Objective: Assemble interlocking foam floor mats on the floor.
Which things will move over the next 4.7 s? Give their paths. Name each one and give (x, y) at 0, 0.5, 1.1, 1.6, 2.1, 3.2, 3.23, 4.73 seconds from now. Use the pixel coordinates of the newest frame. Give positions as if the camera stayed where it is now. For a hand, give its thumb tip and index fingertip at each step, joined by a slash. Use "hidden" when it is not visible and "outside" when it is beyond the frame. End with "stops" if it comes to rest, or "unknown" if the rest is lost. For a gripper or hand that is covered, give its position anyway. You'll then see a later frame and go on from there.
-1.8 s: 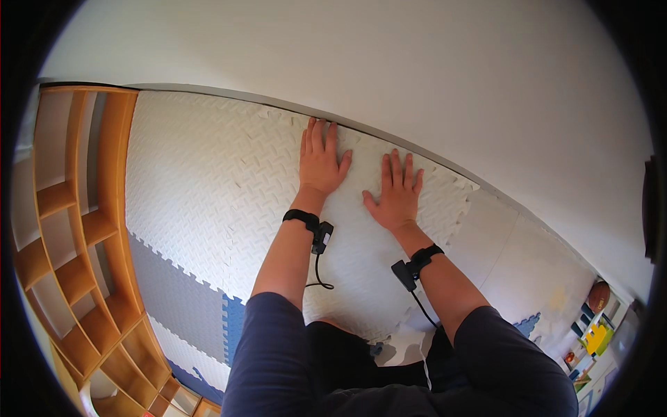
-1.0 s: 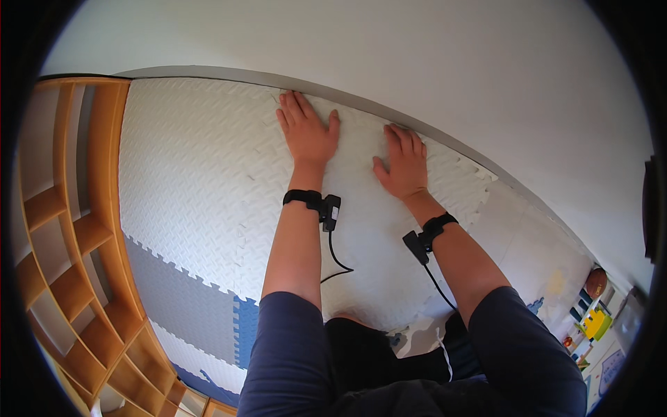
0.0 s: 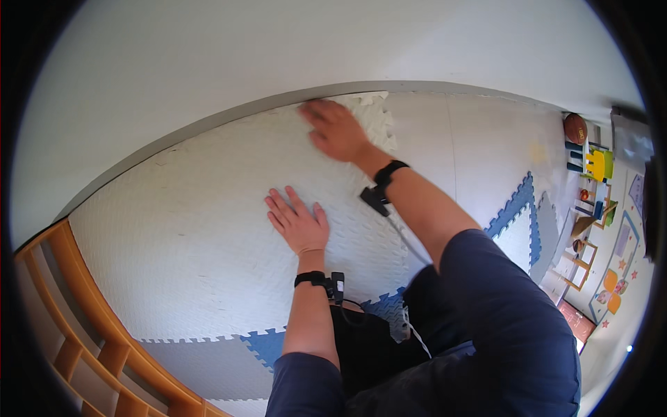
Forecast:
white foam mat: (516, 240) (516, 240) (516, 240) (531, 271) (524, 283) (624, 300) (624, 300) (540, 254)
left hand: (315, 202)/(286, 184) (301, 208)/(272, 190) (275, 197)/(253, 183) unknown
right hand: (313, 130)/(304, 106) (423, 171)/(427, 149) (473, 235)/(496, 218) (478, 249)/(499, 245) (541, 237)/(552, 220) (624, 278)/(635, 250) (624, 280)/(634, 260) (526, 264)/(525, 245)

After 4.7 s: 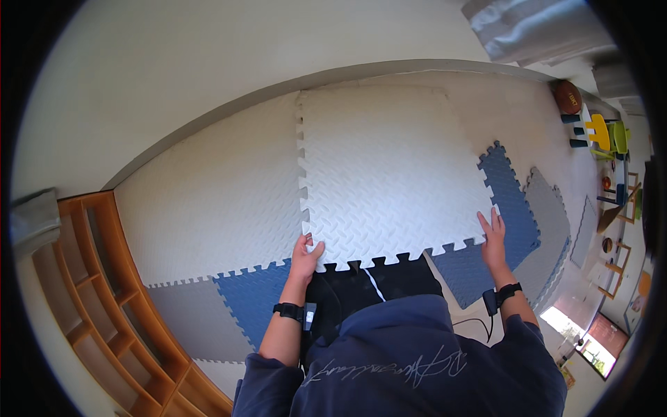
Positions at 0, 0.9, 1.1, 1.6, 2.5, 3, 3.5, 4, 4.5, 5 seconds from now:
white foam mat: (388, 172) (381, 161) (387, 155) (375, 151) (370, 146) (366, 129) (376, 134) (355, 138) (376, 163) (393, 164)
left hand: (324, 240)/(318, 231) (352, 195)/(332, 170) (359, 189)/(339, 167) (347, 181)/(328, 160) (227, 174)/(208, 168) (224, 174)/(206, 168) (217, 177)/(202, 168) (220, 171)/(201, 173) (221, 180)/(202, 177) (352, 238)/(320, 236)
right hand: (491, 238)/(480, 212) (493, 200)/(477, 182) (488, 204)/(474, 186) (354, 146)/(360, 125) (316, 156)/(315, 136) (302, 126)/(306, 100) (308, 111)/(307, 89) (314, 179)/(305, 159) (314, 207)/(300, 191) (310, 205)/(297, 189)

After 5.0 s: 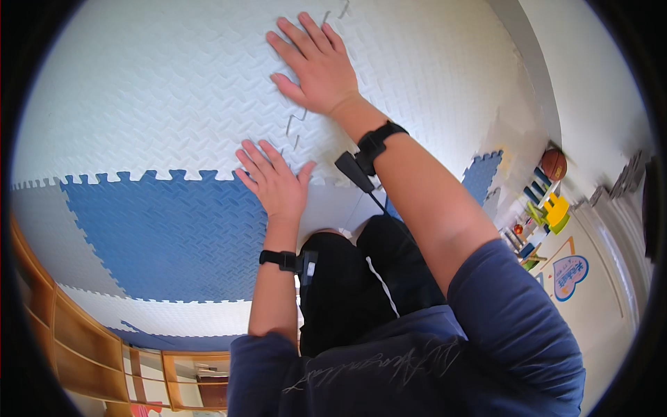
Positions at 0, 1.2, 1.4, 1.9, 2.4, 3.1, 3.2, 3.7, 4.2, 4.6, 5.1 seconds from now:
white foam mat: (422, 94) (424, 77) stops
left hand: (310, 157)/(262, 133) (334, 381)/(328, 367) (346, 388)/(339, 374) (337, 391)/(331, 377) (313, 400)/(308, 385) (509, 393)/(511, 381) (507, 389)/(505, 386) (497, 373)/(500, 366) (486, 390)/(486, 387) (496, 385)/(495, 384) (507, 382)/(509, 384)
right hand: (278, 73)/(274, 34) (459, 314)/(450, 298) (427, 327)/(421, 312) (407, 329)/(403, 320) (437, 310)/(435, 303) (587, 352)/(593, 344) (584, 350)/(590, 342) (505, 376)/(489, 373) (494, 386)/(479, 393) (496, 386)/(483, 394) (499, 392)/(486, 391)

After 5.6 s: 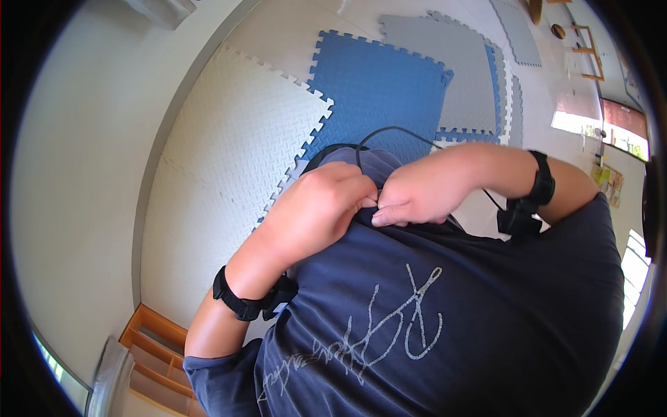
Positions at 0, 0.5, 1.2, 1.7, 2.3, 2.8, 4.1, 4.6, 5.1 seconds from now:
white foam mat: (250, 121) (250, 121) (250, 121) (250, 121) (250, 121) (273, 116) (237, 124) stops
left hand: (358, 197)/(367, 189) (215, 210)/(215, 208) (246, 194)/(231, 193) (248, 192)/(234, 192) (245, 195)/(228, 195) (195, 196)/(185, 209) (196, 205)/(187, 217) (193, 203)/(184, 215) (188, 201)/(179, 216)
right hand: (374, 215)/(415, 217) (207, 102)/(236, 93) (225, 191)/(210, 183) (222, 184)/(209, 180) (224, 177)/(211, 174) (266, 48)/(281, 39) (217, 145)/(202, 143) (238, 173)/(227, 173) (384, 98)/(410, 96)

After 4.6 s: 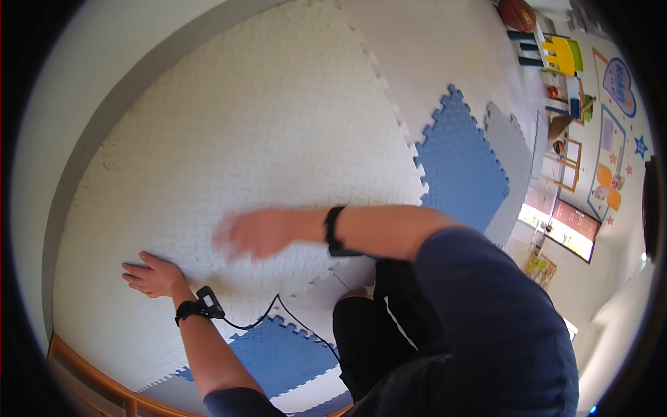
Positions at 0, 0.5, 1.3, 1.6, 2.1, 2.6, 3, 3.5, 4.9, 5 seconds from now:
blue foam mat: (456, 177) (456, 177) (452, 196) (479, 186) (630, 198) (588, 255) (588, 218) (630, 255) (589, 250) (586, 250)
left hand: (141, 252)/(123, 265) (132, 243)/(113, 261) (269, 220)/(238, 215) (275, 217)/(244, 211) (252, 238)/(248, 235) (254, 330)/(251, 315) (371, 281)/(340, 255) (454, 246)/(470, 215) (515, 207)/(519, 194) (510, 214)/(512, 201)
right hand: (246, 243)/(223, 236) (441, 189)/(460, 194) (473, 243)/(467, 241) (503, 220)/(501, 216) (612, 234)/(613, 225) (519, 225)/(509, 219) (499, 220)/(492, 218) (556, 223)/(554, 219) (486, 260)/(482, 257) (484, 258)/(481, 255)

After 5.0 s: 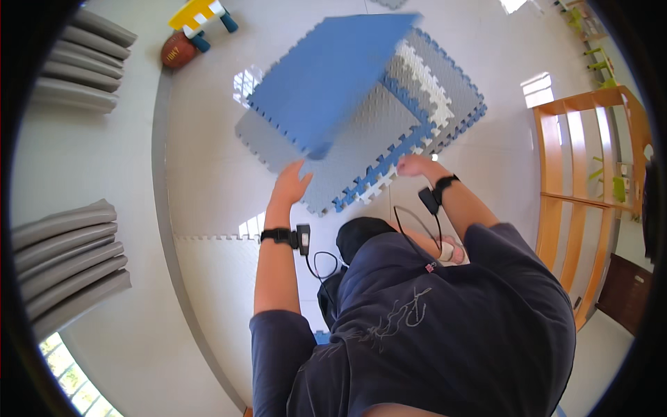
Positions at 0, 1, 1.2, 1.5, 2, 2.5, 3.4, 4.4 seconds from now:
blue foam mat: (328, 78) (393, 119) stops
gray foam mat: (349, 141) (322, 155) (345, 167) (417, 260) (295, 264) (213, 287) (230, 238) (305, 140)
left hand: (301, 169)/(294, 156) (343, 333)/(344, 332) (327, 331)/(329, 329) (317, 328)/(291, 345) (314, 313)/(308, 311) (289, 376)/(275, 368) (268, 281)/(268, 280) (310, 287)/(312, 282)
right hand: (403, 172)/(404, 168) (394, 115)/(394, 111) (399, 93)/(394, 90) (446, 229)/(437, 187) (324, 284)/(296, 257) (334, 146)/(309, 115) (296, 100)/(292, 88) (327, 181)/(314, 186)

